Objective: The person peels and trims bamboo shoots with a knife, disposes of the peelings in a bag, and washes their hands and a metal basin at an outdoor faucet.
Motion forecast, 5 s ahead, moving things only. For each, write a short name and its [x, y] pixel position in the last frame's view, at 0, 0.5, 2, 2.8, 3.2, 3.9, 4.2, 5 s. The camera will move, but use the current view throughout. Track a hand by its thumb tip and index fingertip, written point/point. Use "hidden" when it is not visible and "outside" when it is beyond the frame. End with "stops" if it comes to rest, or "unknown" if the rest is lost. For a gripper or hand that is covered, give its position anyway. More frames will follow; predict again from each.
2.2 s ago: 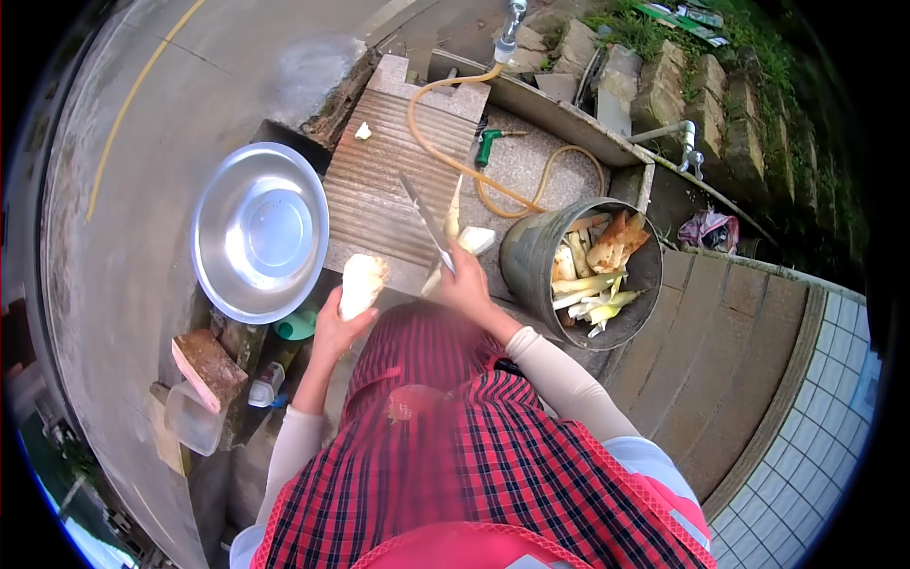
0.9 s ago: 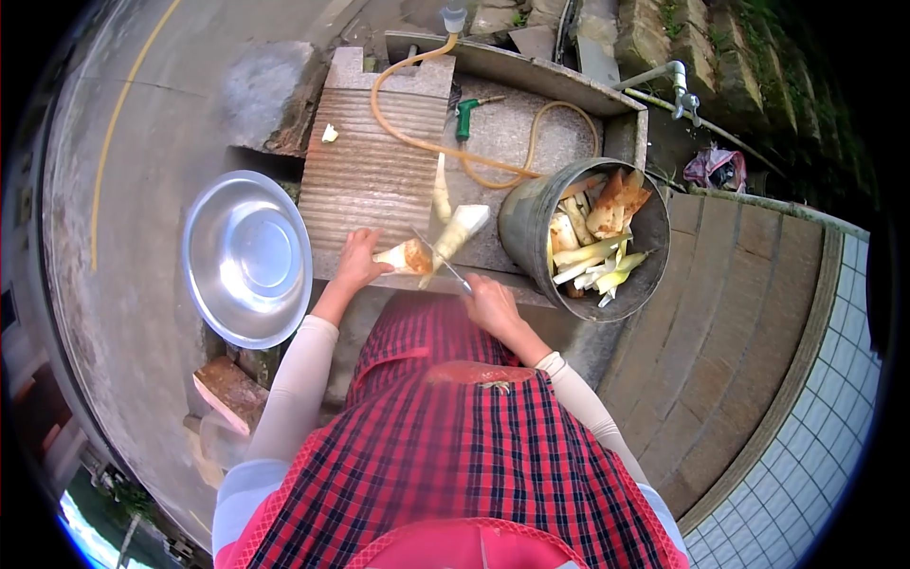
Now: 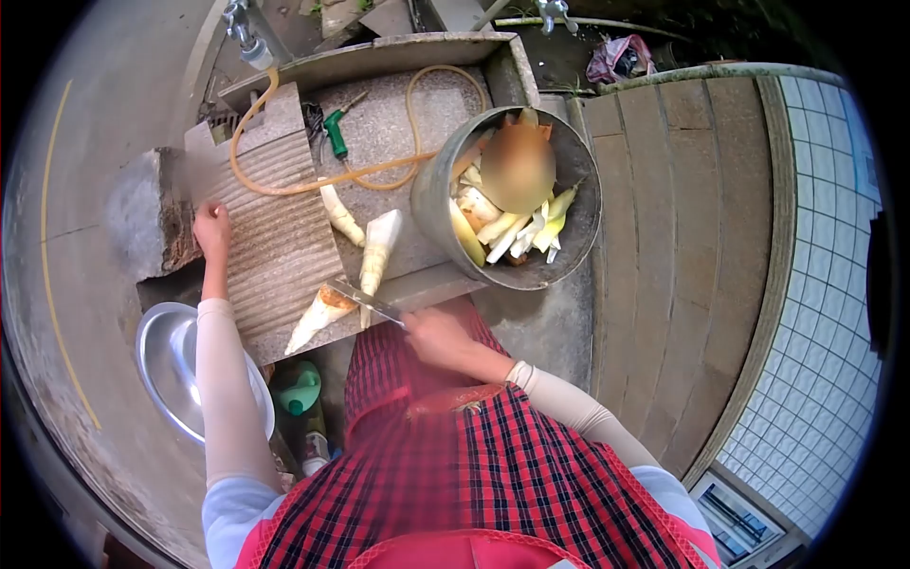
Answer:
steel cleaver knife: [367, 302] [374, 306] [611, 237] [608, 239] [608, 238] [631, 207] [594, 230] [544, 202]
large tapered bamboo shoot: [321, 313] [321, 313] [436, 174] [510, 102] [467, 192] [526, 252] [540, 262] [537, 276]
small pale bamboo scrap: [216, 209] [441, 194] hidden hidden hidden hidden hidden hidden
left hand: [226, 205]/[223, 204] [321, 277]/[300, 259] [476, 212]/[459, 192] [542, 135]/[525, 116] [514, 216]/[497, 209] [568, 282]/[553, 271] [557, 269]/[571, 269] [550, 279]/[569, 278]
right hand: [412, 334]/[414, 326] [412, 333]/[409, 317] [616, 265]/[614, 250] [615, 268]/[614, 250] [623, 281]/[621, 266] [635, 253]/[635, 241] [614, 269]/[617, 244] [580, 240]/[572, 228]

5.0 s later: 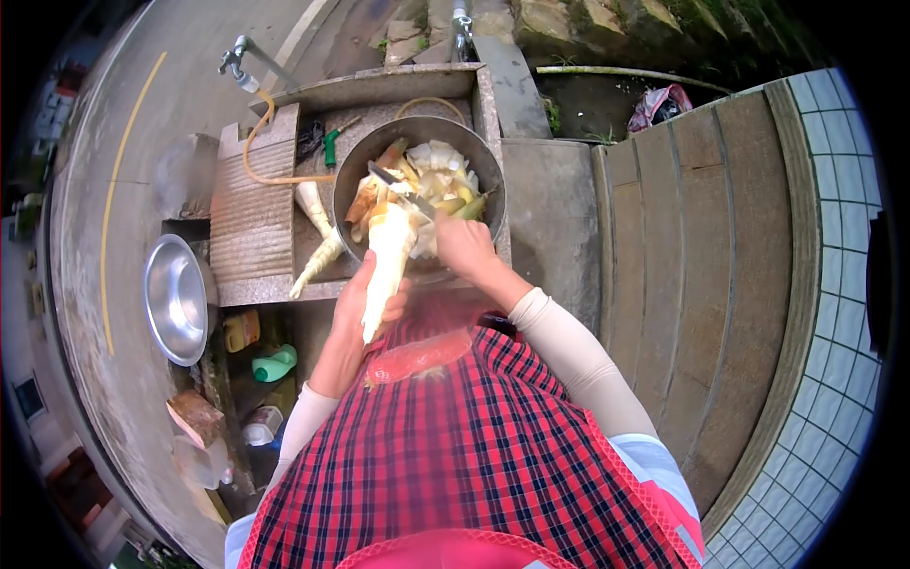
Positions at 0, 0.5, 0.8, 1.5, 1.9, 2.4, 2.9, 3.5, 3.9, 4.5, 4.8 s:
steel cleaver knife: [405, 192] [377, 241] [370, 250] [394, 210] [388, 233] [376, 247] [424, 195] [423, 205] [427, 187] [428, 189] [392, 216]
large tapered bamboo shoot: [387, 259] [387, 265] [386, 276] [386, 268] [394, 281] [382, 275] [382, 260] [376, 253] [373, 264] [368, 262] [379, 273]
left hand: [366, 250]/[400, 259] [373, 246]/[398, 250] [374, 248]/[398, 255] [379, 253]/[398, 263] [416, 289]/[408, 277] [370, 253]/[393, 261] [366, 246]/[396, 257] [377, 237]/[400, 249] [366, 245]/[393, 254] [367, 256]/[387, 258] [383, 258]/[393, 260]
right hand: [449, 235]/[446, 224] [438, 269]/[426, 236] [434, 275]/[420, 240] [445, 252]/[437, 223] [457, 248]/[449, 224] [441, 275]/[427, 242] [456, 227]/[456, 222] [444, 243]/[446, 244] [443, 230]/[440, 218] [447, 231]/[445, 226] [444, 244]/[435, 218]

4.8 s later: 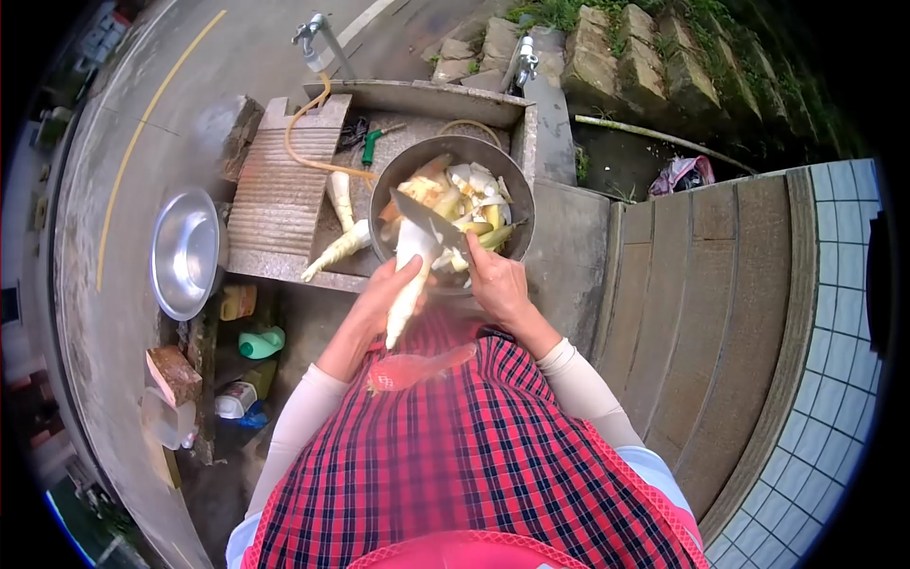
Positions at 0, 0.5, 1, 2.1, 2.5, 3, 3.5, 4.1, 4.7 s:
steel cleaver knife: [432, 223] [468, 207] [377, 244] [449, 213] [436, 221] [383, 217] [373, 223] [428, 206] [448, 211]
large tapered bamboo shoot: [409, 273] [408, 262] [387, 270] [385, 262] [382, 247] [368, 255] [366, 249] [389, 246] [401, 250]
left hand: [418, 260]/[424, 264] [416, 256]/[421, 262] [384, 227]/[406, 245] [377, 230]/[401, 257] [378, 215]/[401, 237] [374, 215]/[392, 237] [370, 204]/[391, 229] [387, 211]/[411, 232] [390, 218]/[416, 235]
right hand: [475, 261]/[472, 234] [490, 252]/[492, 238] [423, 282]/[426, 248] [464, 256]/[468, 249] [437, 261]/[444, 242] [419, 265]/[427, 240] [402, 274]/[411, 241] [449, 260]/[454, 243] [468, 260]/[469, 244]

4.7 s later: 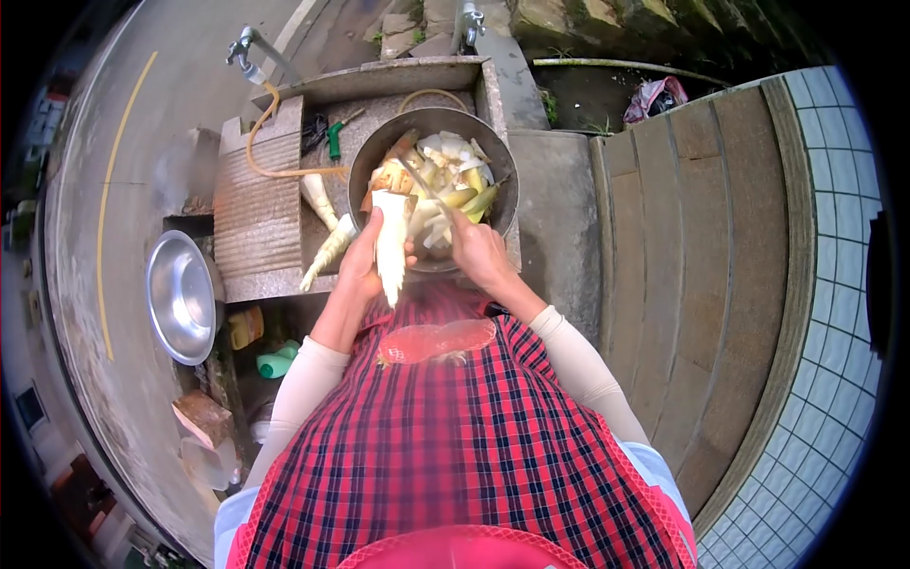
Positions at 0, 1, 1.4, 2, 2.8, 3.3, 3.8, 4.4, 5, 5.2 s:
steel cleaver knife: [427, 188] [422, 189] [409, 184] [361, 268] [427, 189] [434, 193] [416, 214] [392, 224] [381, 263] [388, 245]
large tapered bamboo shoot: [390, 239] [397, 257] [381, 252] [380, 238] [388, 252] [393, 246] [380, 253] [384, 251] [401, 236] [413, 261]
left hand: [370, 210]/[400, 220] [375, 227]/[404, 241] [355, 224]/[393, 232] [360, 220]/[386, 218] [363, 230]/[399, 240] [373, 225]/[401, 229] [349, 225]/[393, 229] [349, 232]/[383, 222] [376, 225]/[397, 229] [383, 223]/[402, 226]
right hand: [459, 232]/[456, 216] [456, 221]/[456, 219] [442, 220]/[440, 213] [429, 274]/[408, 238] [456, 218]/[460, 219] [451, 226]/[462, 236] [434, 242]/[429, 228] [426, 251]/[404, 229] [445, 267]/[422, 231] [448, 259]/[429, 222]

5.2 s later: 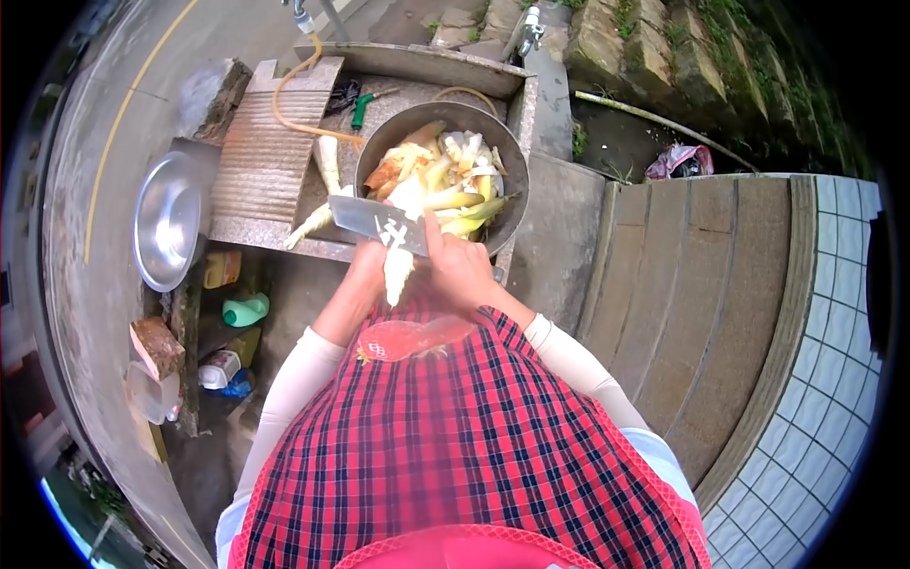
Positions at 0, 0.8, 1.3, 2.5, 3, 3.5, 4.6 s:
steel cleaver knife: [382, 225] [408, 190] [407, 190] [372, 226] [439, 183] [394, 191] [435, 176]
left hand: [384, 202]/[402, 210] [379, 210]/[408, 227] [378, 220]/[405, 232] [414, 242]/[405, 230] [419, 247]/[409, 227] [406, 237]/[395, 217] [407, 240]/[412, 224]
right hand: [438, 256]/[429, 214] [445, 236]/[441, 211] [450, 233]/[448, 207] [432, 252]/[428, 210] [458, 220]/[458, 221] [437, 233]/[434, 206] [452, 215]/[457, 226]

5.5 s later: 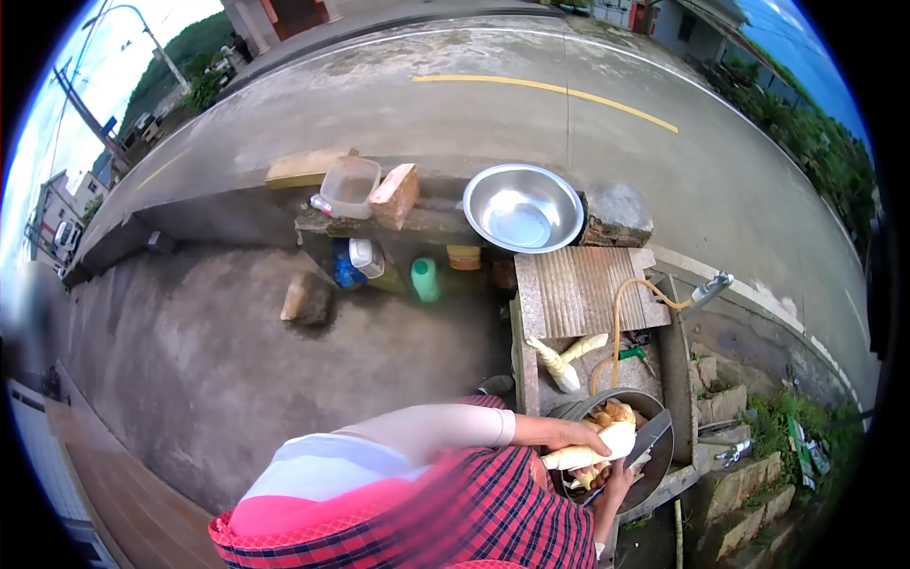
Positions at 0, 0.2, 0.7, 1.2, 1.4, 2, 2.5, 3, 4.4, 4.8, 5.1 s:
steel cleaver knife: [644, 441] [640, 440] [617, 448] [601, 443] [632, 459] [631, 460] [597, 456] [602, 467] [611, 436] [628, 436] [620, 429]
left hand: [609, 451]/[611, 451] [607, 452]/[616, 441] [599, 469]/[607, 453] [590, 477]/[600, 467] [592, 472]/[603, 461] [597, 470]/[604, 462] [575, 470]/[589, 459] [572, 477]/[589, 458] [589, 460]/[599, 449] [594, 457]/[609, 443] [590, 454]/[605, 443]
right hand: [620, 457]/[613, 461] [615, 460]/[605, 470] [598, 489]/[615, 475] [594, 489]/[618, 475] [611, 491]/[620, 486] [610, 491]/[623, 483] [595, 500]/[617, 481] [599, 494]/[596, 493] [588, 482]/[596, 479] [602, 479]/[608, 476] [593, 476]/[601, 474]

